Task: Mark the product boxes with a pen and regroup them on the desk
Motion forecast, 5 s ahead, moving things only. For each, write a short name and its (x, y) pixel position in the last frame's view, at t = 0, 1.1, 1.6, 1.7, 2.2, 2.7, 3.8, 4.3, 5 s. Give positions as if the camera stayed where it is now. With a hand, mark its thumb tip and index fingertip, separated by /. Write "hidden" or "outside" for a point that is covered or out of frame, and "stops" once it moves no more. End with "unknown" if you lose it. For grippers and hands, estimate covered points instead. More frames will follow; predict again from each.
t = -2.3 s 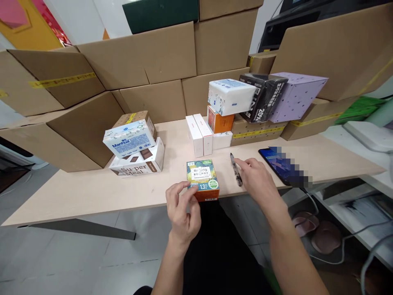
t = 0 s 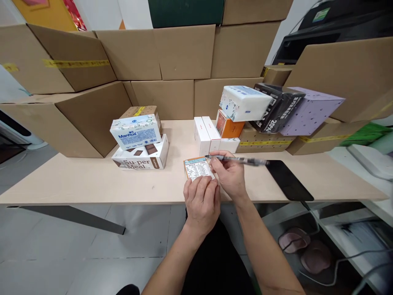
pen: (236, 160) (208, 150) (232, 157) (235, 166) (229, 179) (232, 181) stops
black smartphone: (289, 180) (289, 180) (289, 180) (289, 180) (289, 180) (283, 177) (226, 194) (214, 192) (234, 187)
left hand: (215, 186)/(217, 181) (214, 188)/(216, 185) (214, 187)/(215, 186) (213, 187)/(215, 186) (213, 181)/(214, 180) (208, 205)/(213, 205) (229, 220)/(217, 195) (227, 204)/(219, 192) (219, 207)/(212, 194)
right hand: (211, 157)/(211, 155) (200, 158)/(201, 164) (219, 153)/(216, 153) (226, 158)/(222, 152) (233, 170)/(225, 168) (277, 184)/(293, 175) (223, 215)/(255, 195) (214, 210)/(239, 193) (229, 204)/(256, 183)

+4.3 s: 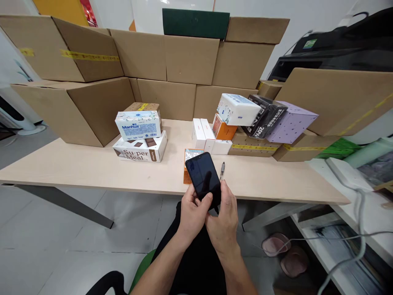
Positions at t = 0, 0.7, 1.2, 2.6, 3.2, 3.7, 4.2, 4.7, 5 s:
small orange and green box: (189, 159) (189, 159) (195, 166) (186, 136) stops
black smartphone: (204, 180) (222, 178) (258, 180) (251, 172) stops
white and blue tissue pack: (139, 125) (139, 125) (139, 125) (134, 124) (140, 131) (193, 168) stops
left hand: (215, 192)/(209, 183) (207, 195)/(202, 185) (201, 182)/(192, 168) (162, 132)/(161, 118) (134, 141)/(122, 120) (175, 183)/(182, 165) (172, 165)/(169, 155) (175, 169)/(174, 159) (174, 172)/(172, 157)
right hand: (203, 197)/(224, 181) (216, 194)/(240, 176) (256, 187)/(270, 174) (233, 176)/(230, 173) (232, 176)/(230, 174) (233, 176)/(232, 173) (218, 178)/(220, 162) (202, 180)/(203, 168) (209, 181)/(204, 170)

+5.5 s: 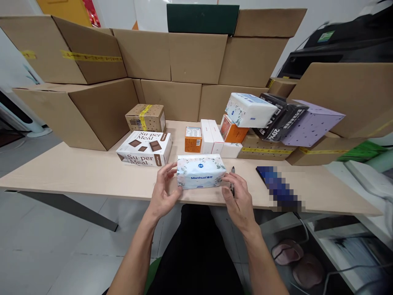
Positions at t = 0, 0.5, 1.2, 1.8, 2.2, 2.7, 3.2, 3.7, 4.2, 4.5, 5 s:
pen: (233, 177) (233, 177) (234, 184) (286, 171) (230, 157) (228, 155) (227, 156) (250, 179) (235, 182) stops
black smartphone: (279, 188) (279, 188) (279, 188) (279, 188) (279, 188) (279, 188) (279, 188) (279, 188) (279, 188) (280, 186) (285, 201)
left hand: (180, 186)/(174, 163) (186, 187)/(188, 173) (186, 186)/(184, 166) (196, 180)/(196, 169) (199, 180)/(199, 171) (199, 180)/(198, 171) (199, 180)/(198, 171) (198, 178)/(198, 170) (196, 178)/(197, 166) (187, 175)/(183, 161) (180, 182)/(173, 171)
right hand: (224, 188)/(220, 179) (217, 187)/(218, 172) (238, 185)/(231, 182) (259, 162)/(252, 159) (212, 156)/(209, 161) (211, 155)/(210, 166) (210, 157)/(209, 168) (243, 173)/(237, 165) (244, 179)/(234, 171) (271, 192)/(293, 181) (274, 206)/(294, 191)

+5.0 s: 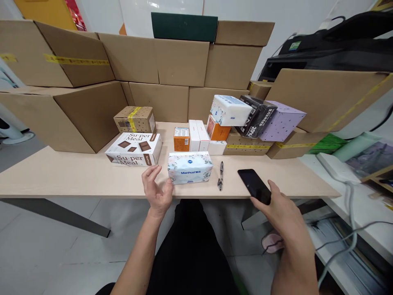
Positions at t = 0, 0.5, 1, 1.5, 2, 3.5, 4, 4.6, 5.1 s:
black smartphone: (255, 186) (231, 197) (203, 187) (201, 185) (233, 179) (252, 177) stops
white and blue tissue pack: (190, 167) (190, 167) (190, 167) (190, 167) (190, 167) (203, 119) stops
white Super Meal box: (134, 149) (134, 149) (134, 149) (134, 149) (134, 149) (134, 149) (135, 155) (177, 162) (180, 161)
left hand: (168, 178)/(160, 168) (212, 220)/(210, 201) (210, 203)/(205, 189) (208, 198)/(202, 189) (189, 200)/(181, 185) (113, 156)/(92, 148) (121, 158)/(117, 157) (161, 180)/(151, 170) (163, 178)/(155, 168)
right hand: (254, 195)/(270, 181) (229, 217)/(253, 193) (201, 205)/(226, 188) (200, 204)/(223, 186) (227, 194)/(253, 177) (202, 130)/(217, 112) (173, 161)/(174, 155) (199, 173)/(201, 157) (203, 173)/(204, 161)

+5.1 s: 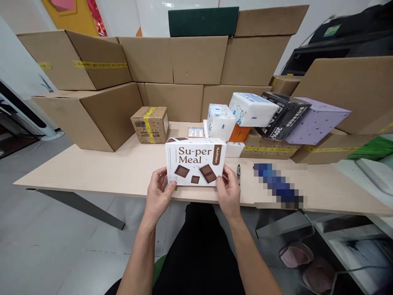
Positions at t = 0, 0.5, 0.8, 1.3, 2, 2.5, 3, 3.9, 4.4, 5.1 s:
pen: (238, 174) (238, 174) (238, 174) (238, 174) (238, 174) (238, 174) (236, 175) (223, 156) (222, 157) (239, 177)
white Super Meal box: (195, 162) (193, 161) (194, 161) (194, 160) (197, 185) (202, 180) (200, 178) stops
left hand: (177, 180)/(169, 169) (176, 180)/(168, 164) (175, 180)/(168, 161) (172, 179)/(168, 167) (156, 185)/(169, 177) (170, 181)/(170, 174) (217, 198)/(212, 183) (221, 194)/(213, 182) stops
right hand: (219, 177)/(220, 163) (216, 176)/(217, 165) (216, 178)/(220, 162) (219, 178)/(219, 164) (229, 194)/(225, 180) (246, 179)/(240, 171) (242, 178)/(237, 178) (210, 160)/(211, 163) (209, 161)/(210, 164) (245, 174)/(237, 167)

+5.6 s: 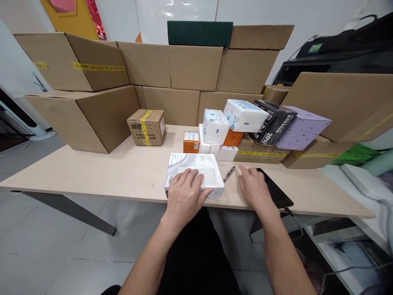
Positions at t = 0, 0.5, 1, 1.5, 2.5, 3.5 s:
black smartphone: (276, 191) (262, 185) (249, 208) (246, 220) (210, 198) (266, 192)
left hand: (210, 188)/(203, 177) (214, 229)/(224, 223) (240, 217)/(242, 210) (248, 229)/(250, 214) (217, 206)/(208, 189) (180, 192)/(176, 176)
right hand: (242, 176)/(240, 167) (262, 192)/(274, 179) (244, 218)/(266, 198) (238, 241)/(255, 216) (208, 213)/(230, 195) (263, 201)/(279, 184)

